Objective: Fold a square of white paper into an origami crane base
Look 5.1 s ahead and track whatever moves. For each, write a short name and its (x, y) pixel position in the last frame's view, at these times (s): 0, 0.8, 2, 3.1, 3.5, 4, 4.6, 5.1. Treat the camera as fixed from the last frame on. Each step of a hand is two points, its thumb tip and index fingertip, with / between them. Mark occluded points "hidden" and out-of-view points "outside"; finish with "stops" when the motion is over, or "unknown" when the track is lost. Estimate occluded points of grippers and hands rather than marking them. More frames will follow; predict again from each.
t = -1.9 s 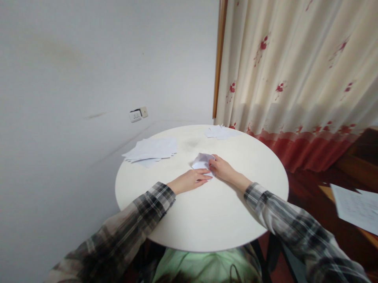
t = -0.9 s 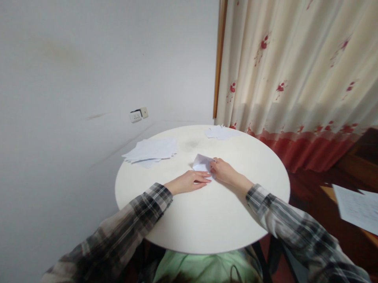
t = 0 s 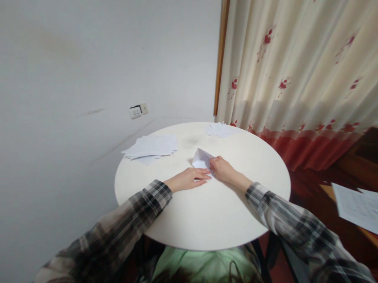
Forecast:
left hand: (206, 183)/(213, 180) (206, 183)/(213, 180) (206, 183)/(212, 181) (204, 181)/(213, 175) (205, 180)/(213, 175) (205, 181)/(213, 176) (206, 177)/(212, 175) (210, 167)/(207, 166)
right hand: (212, 167)/(211, 166) (212, 167)/(211, 166) (212, 166)/(211, 166) (212, 167)/(208, 162) (216, 167)/(213, 158) (219, 175)/(210, 173) (219, 172)/(211, 170) (215, 173)/(208, 172)

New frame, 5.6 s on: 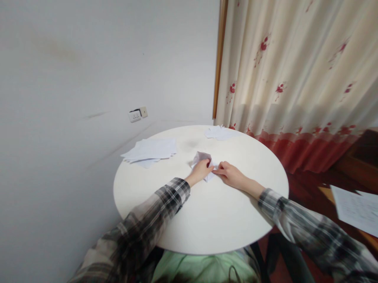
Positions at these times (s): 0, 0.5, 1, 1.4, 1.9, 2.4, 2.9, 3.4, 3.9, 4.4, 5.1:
folded white origami paper: (206, 162) (208, 167) (207, 167) (208, 166) (208, 167) stops
right hand: (219, 174)/(211, 173) (219, 174)/(211, 173) (220, 174)/(212, 173) (220, 176)/(210, 172) (219, 184)/(208, 182) (222, 181)/(210, 181) (220, 174)/(215, 171) (221, 174)/(217, 175) stops

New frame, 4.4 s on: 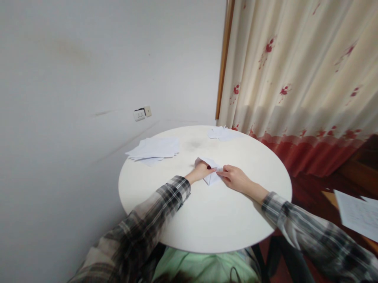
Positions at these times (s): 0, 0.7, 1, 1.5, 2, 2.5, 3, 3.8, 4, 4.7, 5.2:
left hand: (216, 170)/(215, 168) (215, 169)/(215, 167) (214, 170)/(215, 165) (212, 168)/(213, 164) (211, 168)/(213, 164) (216, 169)/(213, 166) (215, 169)/(215, 166) (216, 161)/(215, 163) (216, 160)/(215, 162) (216, 160)/(217, 160) (218, 160)/(218, 155)

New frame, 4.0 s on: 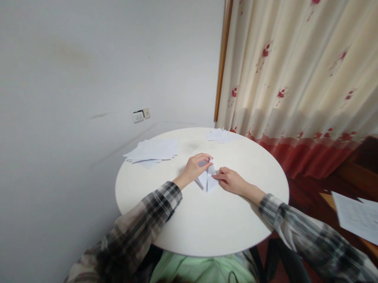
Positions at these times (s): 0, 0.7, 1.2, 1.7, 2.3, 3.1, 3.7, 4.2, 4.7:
left hand: (212, 164)/(211, 165) (212, 163)/(213, 163) (214, 163)/(214, 159) (213, 161)/(214, 162) (214, 161)/(215, 161) (214, 160)/(214, 162) (212, 176)/(217, 165) (212, 166)/(214, 165) (212, 163)/(210, 167)

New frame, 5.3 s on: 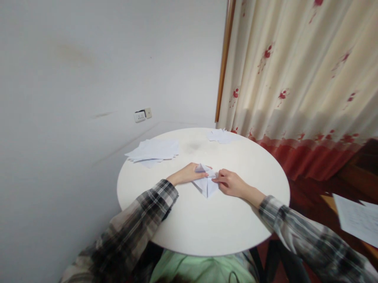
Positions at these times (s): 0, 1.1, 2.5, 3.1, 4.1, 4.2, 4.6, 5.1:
folded white origami paper: (206, 181) (206, 177) (208, 174) (209, 176) (209, 171) (210, 177) (205, 183) (204, 185)
left hand: (209, 176)/(212, 171) (205, 163)/(206, 157) (209, 182)/(213, 181) (209, 181)/(214, 182) (210, 179)/(215, 179) (208, 172)/(211, 170) (209, 167)/(206, 165) (210, 160)/(209, 163)
right hand: (220, 184)/(212, 183) (211, 178)/(210, 163) (212, 173)/(210, 166) (211, 173)/(209, 170) (211, 168)/(218, 173) (211, 169)/(217, 174) (208, 174)/(214, 180) (207, 176)/(213, 182)

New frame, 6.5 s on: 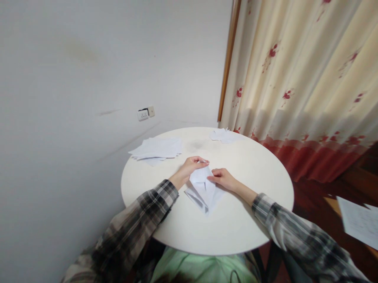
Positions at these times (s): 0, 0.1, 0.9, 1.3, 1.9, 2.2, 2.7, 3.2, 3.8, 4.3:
left hand: (210, 165)/(207, 164) (210, 164)/(207, 163) (209, 160)/(205, 163) (211, 165)/(206, 166) (211, 169)/(205, 169) (212, 167)/(205, 168) (211, 165)/(205, 168) (212, 165)/(203, 169) stops
right hand: (208, 178)/(215, 184) (208, 178)/(216, 183) (208, 179)/(215, 184) (208, 178)/(214, 184) (208, 176)/(212, 183) (209, 176)/(212, 183) (207, 177)/(210, 181) (208, 174)/(212, 178) (210, 170)/(214, 175) (210, 169)/(215, 176)

